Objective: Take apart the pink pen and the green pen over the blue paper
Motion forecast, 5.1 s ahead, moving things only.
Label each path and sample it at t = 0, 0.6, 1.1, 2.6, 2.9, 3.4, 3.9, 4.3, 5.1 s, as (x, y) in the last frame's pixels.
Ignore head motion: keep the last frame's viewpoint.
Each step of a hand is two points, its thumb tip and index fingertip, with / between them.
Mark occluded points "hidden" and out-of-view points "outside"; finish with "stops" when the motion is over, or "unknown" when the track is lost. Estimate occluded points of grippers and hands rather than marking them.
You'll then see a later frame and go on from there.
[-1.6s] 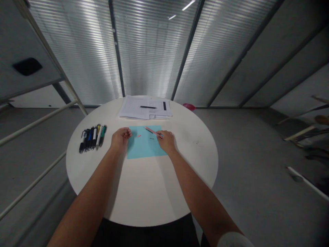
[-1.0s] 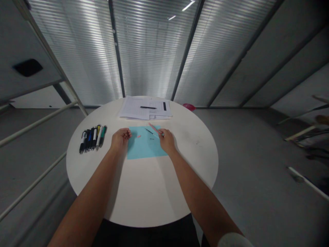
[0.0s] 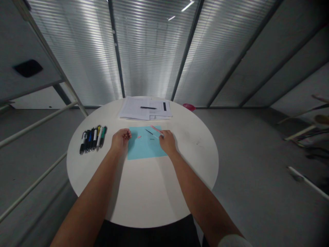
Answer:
pink pen barrel: (158, 131) (155, 136) (155, 131) (150, 134) (150, 134) (149, 134) (150, 136) (159, 131) (158, 131)
thin ink refill: (150, 132) (150, 132) (147, 125) (132, 130) (132, 130) (132, 130) (139, 130) (156, 124) (154, 126)
left hand: (128, 132)/(128, 130) (128, 131)/(128, 130) (136, 132)/(137, 133) (135, 128)/(137, 130) (134, 127)/(136, 130) (135, 128)/(136, 130) (143, 134)/(144, 135) (141, 136)/(142, 134) (135, 134)/(137, 131)
right hand: (162, 136)/(159, 132) (156, 137)/(157, 138) (156, 133)/(156, 134) (152, 137)/(146, 132) (151, 137)/(147, 130) (153, 138)/(147, 131) (150, 137)/(146, 133) (158, 132)/(156, 127) (158, 132)/(155, 126)

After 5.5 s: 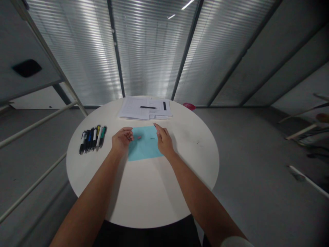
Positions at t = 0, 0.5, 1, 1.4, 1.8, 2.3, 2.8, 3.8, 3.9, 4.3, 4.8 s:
pink pen barrel: (158, 131) (159, 131) (161, 130) (159, 134) (155, 136) (155, 137) (155, 136) (151, 139) (151, 139) (149, 136) (148, 137)
small pen spring: (152, 139) (152, 139) (152, 139) (152, 139) (152, 139) hidden hidden (144, 138) (144, 138) (142, 134) (142, 135)
left hand: (128, 133)/(131, 130) (129, 133)/(132, 130) (129, 134)/(132, 130) (129, 133)/(132, 130) (130, 133)/(132, 130) (132, 134)/(134, 130) (133, 133)/(135, 131) (145, 138)/(145, 139) (145, 138)/(145, 139) (141, 133)/(140, 134) (141, 133)/(141, 134)
right hand: (159, 132)/(155, 124) (160, 133)/(155, 124) (159, 130)/(159, 123) (157, 134)/(154, 131) (155, 138)/(152, 135) (155, 139)/(152, 136) (153, 136)/(152, 135) (147, 138)/(145, 138) (147, 138)/(144, 139) (149, 136)/(145, 134) (149, 136)/(145, 135)

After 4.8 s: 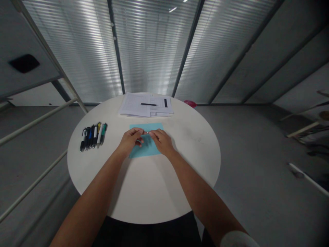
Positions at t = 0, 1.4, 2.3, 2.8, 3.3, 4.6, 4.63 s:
pink pen barrel: (151, 134) (150, 134) (157, 131) (155, 132) (153, 134) stops
thin ink refill: hidden (143, 133) (153, 126) (150, 128) (147, 130) hidden hidden
pink pen tip cone: hidden hidden (139, 136) (138, 133) (139, 129) (144, 133) (144, 133)

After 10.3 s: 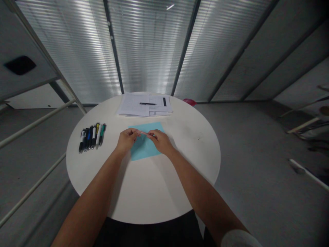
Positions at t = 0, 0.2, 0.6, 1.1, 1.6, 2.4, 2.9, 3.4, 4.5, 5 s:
pink pen barrel: (146, 134) (146, 133) (148, 127) (152, 130) (165, 136) (168, 135) (161, 128) (163, 135) (168, 132) (162, 132)
left hand: (141, 131)/(140, 135) (140, 130)/(140, 134) (135, 126)/(135, 128) (141, 135)/(142, 133) (137, 139)/(140, 137) stops
right hand: (148, 136)/(147, 135) (149, 135)/(148, 133) (156, 128)/(157, 125) (165, 122)/(160, 125) (170, 123)/(168, 126) (175, 120)/(174, 129) (162, 123)/(158, 128) (154, 138)/(153, 141) (159, 130)/(158, 139) (159, 130)/(164, 120)

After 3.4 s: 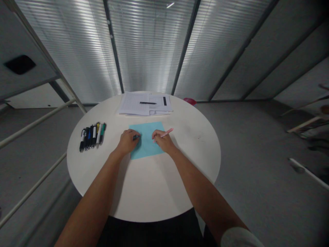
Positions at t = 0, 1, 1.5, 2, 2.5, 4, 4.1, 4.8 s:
pink pen barrel: (163, 134) (168, 131) (162, 132) (163, 132) (167, 128) (189, 129) (189, 129) (191, 133)
right hand: (155, 137)/(154, 141) (159, 129)/(158, 139) (159, 129)/(164, 119) (161, 130)/(163, 119) (165, 130)/(164, 118) (190, 132)/(190, 128) (189, 131)/(190, 127) (160, 134)/(158, 131)

